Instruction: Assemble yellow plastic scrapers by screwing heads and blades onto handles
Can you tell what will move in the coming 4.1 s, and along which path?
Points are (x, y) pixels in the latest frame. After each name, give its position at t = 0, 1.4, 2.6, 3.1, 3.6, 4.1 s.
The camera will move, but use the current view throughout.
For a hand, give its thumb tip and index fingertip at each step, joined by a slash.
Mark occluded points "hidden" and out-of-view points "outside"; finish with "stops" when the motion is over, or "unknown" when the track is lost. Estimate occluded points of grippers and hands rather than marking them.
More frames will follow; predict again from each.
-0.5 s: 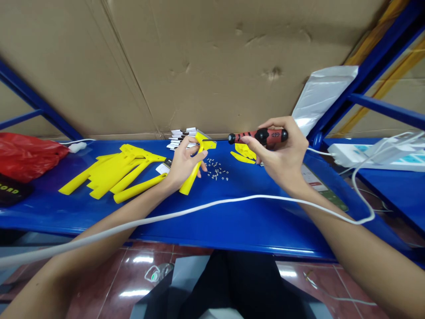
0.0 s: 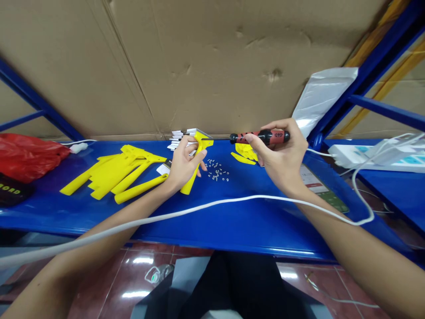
red and black screwdriver: (258, 137) (252, 126) (282, 121) (283, 121) (301, 119) (295, 121)
assembled yellow scraper: (195, 166) (198, 161) (237, 141) (238, 139) (251, 125) (248, 129)
black and white card sleeve: hidden hidden hidden (175, 134) (202, 133) (212, 151)
right hand: (244, 135)/(263, 133) (265, 124)/(257, 126) (272, 115)/(259, 132) (272, 113)/(258, 131) (294, 104)/(277, 117) (288, 108)/(275, 121)

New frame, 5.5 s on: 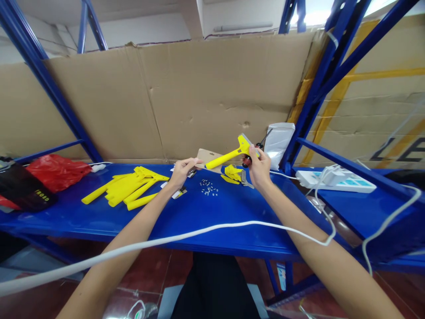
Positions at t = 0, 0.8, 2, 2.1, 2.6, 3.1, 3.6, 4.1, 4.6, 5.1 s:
red and black screwdriver: (256, 149) (250, 151) (238, 155) (234, 157) (239, 158) (240, 157) (236, 156) (235, 158) stops
assembled yellow scraper: (228, 156) (229, 159) (207, 173) (206, 173) (208, 176) (211, 169) (195, 175) (191, 180) (188, 186) (191, 188)
black and white card sleeve: (209, 159) (216, 170) (213, 159) (213, 160) (217, 158) (217, 157) (197, 152) (199, 159) (196, 162) (201, 167)
left hand: (197, 159)/(202, 162) (214, 171)/(207, 167) (215, 167)/(216, 172) (215, 167)/(216, 172) (218, 168)/(211, 167) (218, 173)/(213, 166) (207, 158)/(204, 169) (207, 158)/(207, 174) (209, 169)/(201, 177) (213, 178)/(209, 185)
right hand: (251, 145)/(247, 150) (243, 146)/(244, 152) (230, 154)/(229, 169) (224, 158)/(226, 170) (224, 160)/(232, 169) (226, 158)/(231, 170) (227, 158)/(226, 169) (224, 162)/(225, 166) (221, 164)/(221, 162) (221, 163)/(227, 172)

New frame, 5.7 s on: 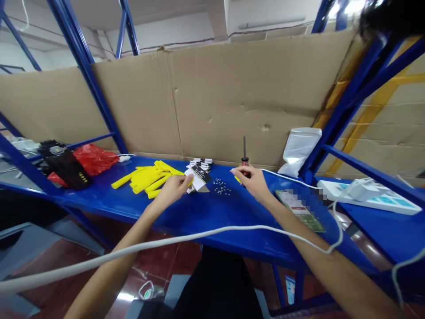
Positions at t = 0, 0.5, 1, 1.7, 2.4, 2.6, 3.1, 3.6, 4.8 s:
red and black screwdriver: (245, 162) (259, 161) (253, 160) (253, 161) (252, 162) (252, 162) (256, 164) (248, 165) (234, 144)
black and white card sleeve: (198, 177) (193, 183) (188, 181) stops
black and white card sleeve: hidden hidden (206, 162) (218, 144) (233, 161) (231, 159) (224, 153) (235, 163) hidden
left hand: (195, 175)/(187, 191) (184, 179)/(180, 183) (210, 158)/(195, 153) (222, 157)/(211, 138) (233, 179)/(230, 152) (232, 174)/(227, 149) (231, 170)/(214, 143) (215, 173)/(211, 157) (169, 152)/(169, 148)
right hand: (232, 170)/(232, 174) (249, 165)/(245, 164) (247, 171)/(243, 170) (243, 164)/(240, 167) (241, 163)/(241, 169) (242, 162)/(240, 168) (243, 163)/(244, 169) (237, 167)/(240, 173) (229, 153)/(229, 153)

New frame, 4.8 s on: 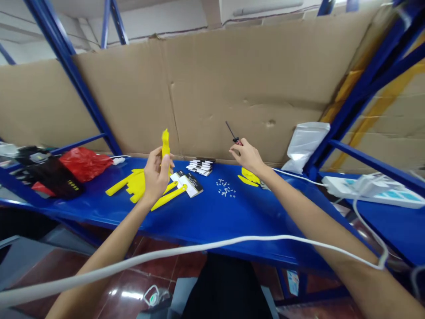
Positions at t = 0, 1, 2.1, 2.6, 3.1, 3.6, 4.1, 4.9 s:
red and black screwdriver: (237, 142) hidden (269, 155) (258, 161) (258, 166) (262, 165) (262, 165) (276, 156)
yellow scraper handle: (165, 155) (223, 174) (226, 188) (221, 192) (220, 184) stops
metal scraper blade: hidden hidden (252, 161) (235, 169) (228, 161) stops
left hand: (170, 156)/(169, 150) (232, 163)/(231, 165) (240, 178)/(240, 175) (243, 172)/(237, 175) (234, 163)/(227, 166) (234, 165)/(227, 168) (236, 166)/(228, 169) (237, 166)/(228, 173)

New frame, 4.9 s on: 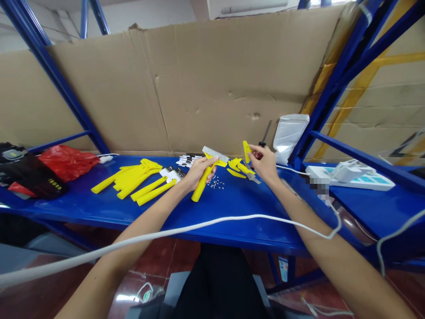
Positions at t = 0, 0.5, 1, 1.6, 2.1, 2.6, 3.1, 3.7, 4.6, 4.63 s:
red and black screwdriver: (261, 147) (258, 157) (241, 163) (238, 166) (239, 165) (236, 166) (238, 166) (237, 167) (241, 163) (240, 163)
yellow scraper handle: (205, 176) (204, 179) (205, 182) (206, 182) (206, 180) (206, 181) (207, 183) (207, 183) (207, 188) (207, 188)
metal scraper blade: (216, 154) (217, 157) (212, 154) (214, 155) (219, 156) (222, 158) (226, 161) (226, 163) stops
yellow scraper head plate: (247, 152) (248, 142) (222, 158) (219, 163) (218, 160) (222, 162) (223, 167) (223, 169) (226, 178) (226, 178)
left hand: (222, 156)/(214, 164) (223, 158)/(215, 167) (226, 161)/(218, 170) (224, 163)/(218, 167) (224, 162)/(219, 170) (225, 163)/(221, 172) (228, 169)/(222, 181) (227, 170)/(223, 178) (230, 180)/(223, 191) (230, 181)/(222, 192)
right hand: (249, 153)/(247, 148) (252, 142)/(256, 147) (230, 155)/(232, 161) (225, 163)/(224, 161) (224, 164)/(225, 162) (222, 165)/(226, 171) (222, 167)/(229, 171) (223, 169)/(228, 172) (227, 161)/(226, 164) (227, 161)/(226, 164)

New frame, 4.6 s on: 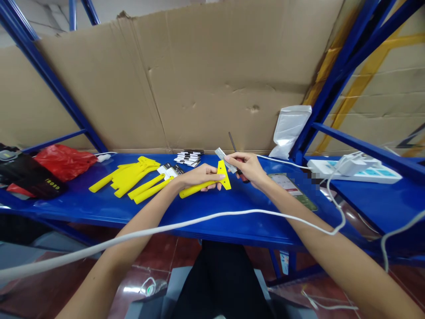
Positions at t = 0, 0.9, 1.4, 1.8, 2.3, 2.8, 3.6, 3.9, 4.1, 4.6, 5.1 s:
yellow scraper handle: (205, 185) (204, 185) (204, 181) (203, 182) (204, 179) stops
yellow scraper head plate: (224, 175) (224, 174) (222, 168) (223, 171) (221, 164) (218, 161) stops
left hand: (227, 177)/(220, 189) (229, 177)/(220, 188) (226, 169)/(221, 179) (227, 171)/(222, 181) (225, 165)/(220, 176) (221, 162)/(219, 172) (219, 159)/(217, 169) (222, 161)/(218, 170) stops
right hand: (223, 157)/(223, 161) (225, 156)/(224, 159) (223, 158)/(224, 164) (221, 162)/(223, 167) (222, 162)/(221, 165) (223, 165)/(220, 161) (224, 166)/(218, 163) (221, 162)/(220, 160) stops

